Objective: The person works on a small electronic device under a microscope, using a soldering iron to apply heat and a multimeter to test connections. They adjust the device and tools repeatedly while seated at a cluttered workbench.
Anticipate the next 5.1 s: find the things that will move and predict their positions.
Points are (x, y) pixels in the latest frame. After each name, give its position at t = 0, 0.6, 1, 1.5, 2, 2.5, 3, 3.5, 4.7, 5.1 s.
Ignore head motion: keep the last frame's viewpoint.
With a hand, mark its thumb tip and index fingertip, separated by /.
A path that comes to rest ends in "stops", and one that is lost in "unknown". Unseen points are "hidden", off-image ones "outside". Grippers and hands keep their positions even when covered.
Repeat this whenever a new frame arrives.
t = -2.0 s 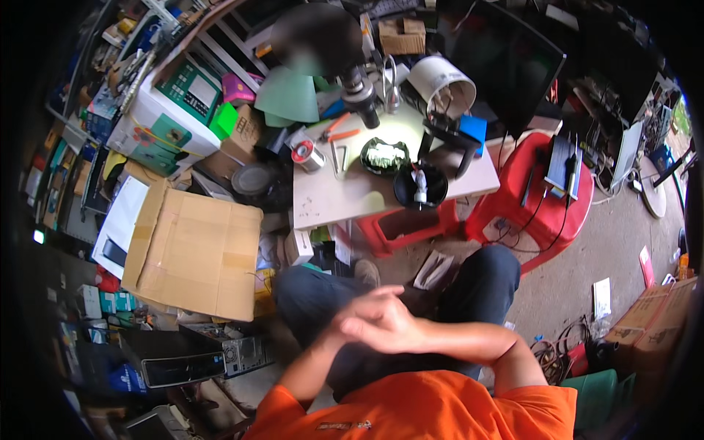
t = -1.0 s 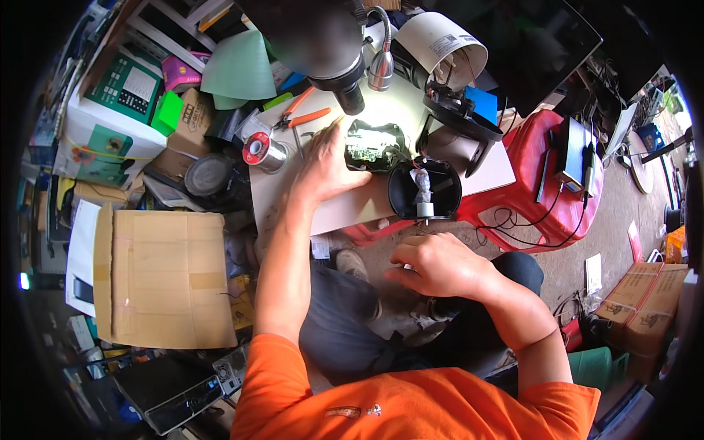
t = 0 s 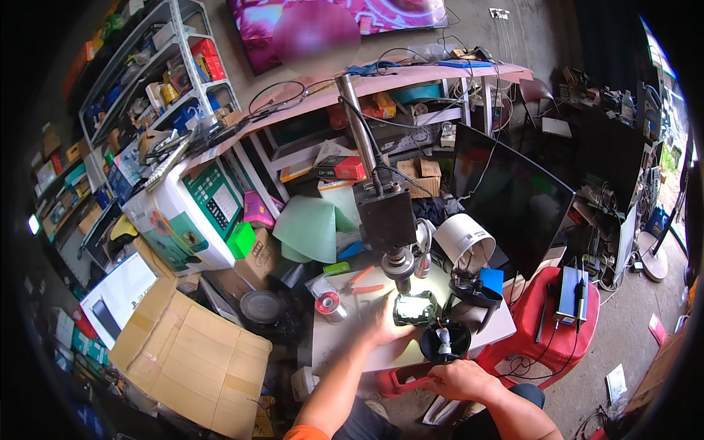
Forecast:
right hand: (425, 385)/(437, 381) (418, 389)/(431, 385) (421, 392)/(430, 385) stops

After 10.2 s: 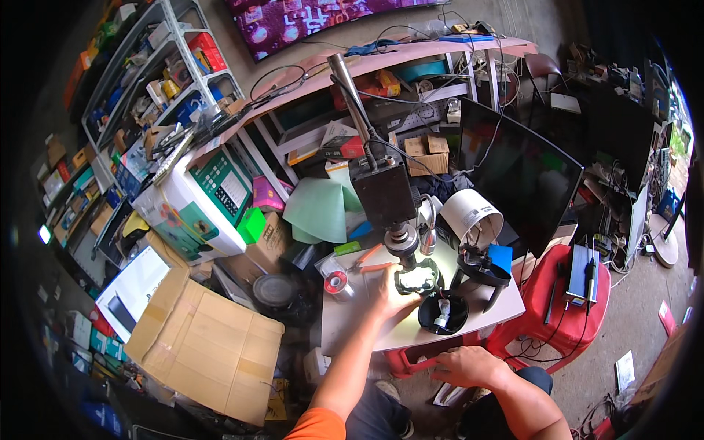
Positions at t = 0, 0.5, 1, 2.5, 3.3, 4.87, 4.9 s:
right hand: (434, 376)/(440, 362) (438, 374)/(444, 362) (438, 374)/(442, 360) (431, 245)/(439, 241) (433, 243)/(444, 238) (438, 226)/(450, 240) (438, 226)/(450, 240)

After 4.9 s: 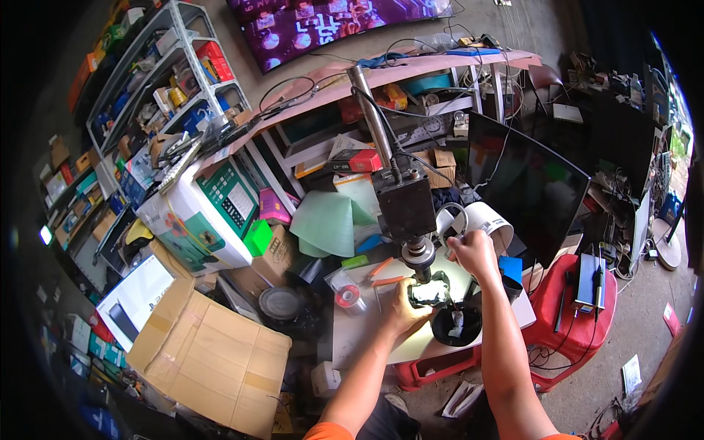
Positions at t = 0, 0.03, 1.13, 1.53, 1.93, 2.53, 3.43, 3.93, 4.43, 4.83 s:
silver gooseneck lamp: (453, 249) (453, 248) (452, 249) (451, 249) (445, 249) (442, 250) (443, 250) (443, 267) (443, 277) (443, 277)
right hand: (450, 239)/(462, 253) (451, 239)/(462, 253) (451, 240)/(460, 252) (448, 240)/(458, 251) (442, 240)/(454, 251) (436, 242)/(450, 251) (438, 241)/(452, 248) (444, 261)/(458, 258) (445, 270)/(455, 268) (444, 271)/(453, 264)

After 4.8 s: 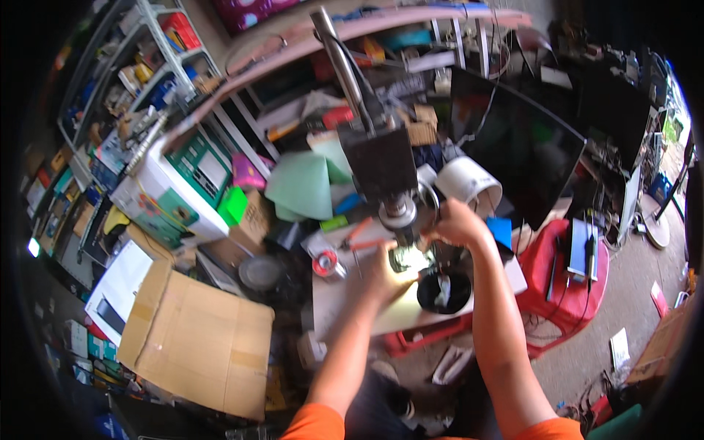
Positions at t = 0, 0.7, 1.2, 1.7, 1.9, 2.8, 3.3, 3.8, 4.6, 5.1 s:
right hand: (425, 233)/(435, 226) (432, 220)/(435, 227) (435, 215)/(435, 219) (436, 218)/(435, 219) (435, 216)/(441, 219) (453, 208)/(455, 206) (461, 214)/(461, 213) (456, 220)/(457, 217) (396, 387)/(404, 378) (398, 386)/(406, 376)

